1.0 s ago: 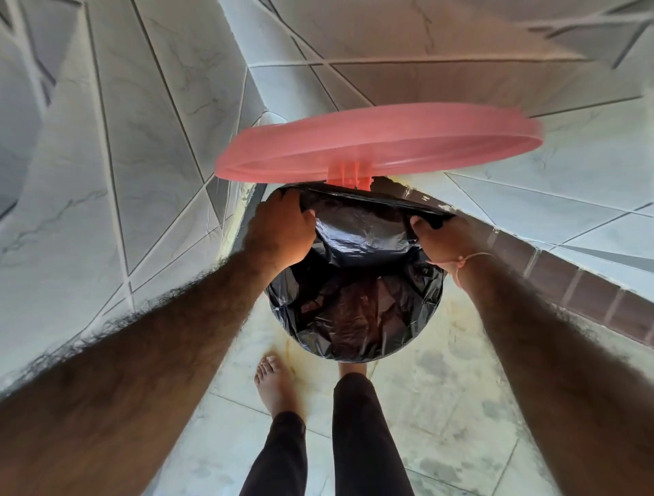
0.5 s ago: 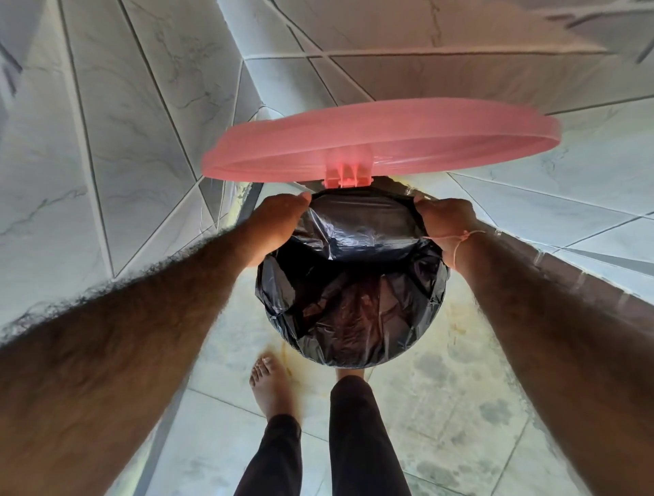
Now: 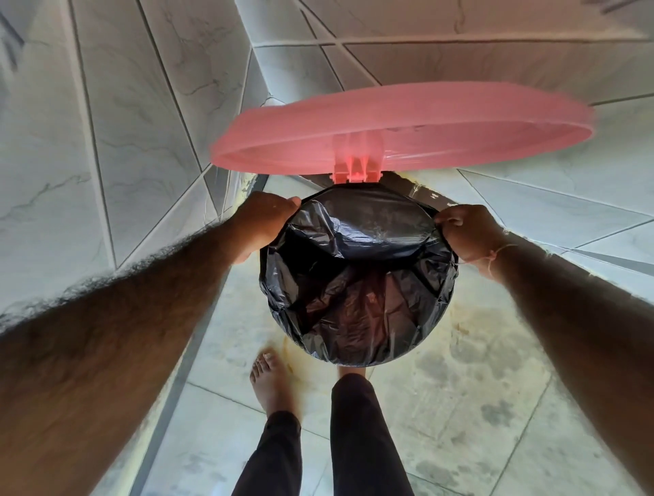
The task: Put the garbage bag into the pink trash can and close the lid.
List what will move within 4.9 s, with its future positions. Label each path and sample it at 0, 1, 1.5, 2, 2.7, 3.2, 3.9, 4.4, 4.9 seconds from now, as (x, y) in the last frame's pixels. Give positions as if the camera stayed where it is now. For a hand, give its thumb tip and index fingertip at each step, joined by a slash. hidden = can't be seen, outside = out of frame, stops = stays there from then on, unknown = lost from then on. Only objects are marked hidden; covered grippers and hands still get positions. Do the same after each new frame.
left hand: (294, 196)/(283, 224) (259, 262)/(275, 223) (252, 276)/(261, 236) (254, 287)/(264, 281) (267, 260)/(277, 271) (258, 250)/(275, 263) (335, 240)/(315, 193) (313, 197)/(317, 200) (247, 195)/(266, 193)
right hand: (440, 226)/(427, 228) (480, 297)/(470, 285) (467, 316)/(442, 278) (451, 302)/(421, 270) (470, 296)/(446, 283) (456, 272)/(429, 278) (402, 213)/(418, 200) (413, 177)/(405, 199) (470, 187)/(455, 188)

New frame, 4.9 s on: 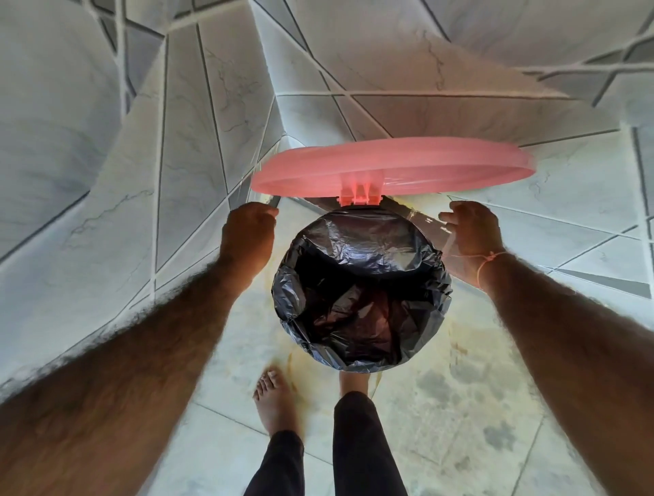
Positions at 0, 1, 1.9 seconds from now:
pink trash can lid: (393, 167) (369, 302) (370, 332)
left hand: (268, 212)/(284, 211) (307, 277)/(295, 275) (323, 326)/(322, 266)
right hand: (457, 208)/(445, 210) (447, 276)/(428, 281) (431, 325)/(434, 260)

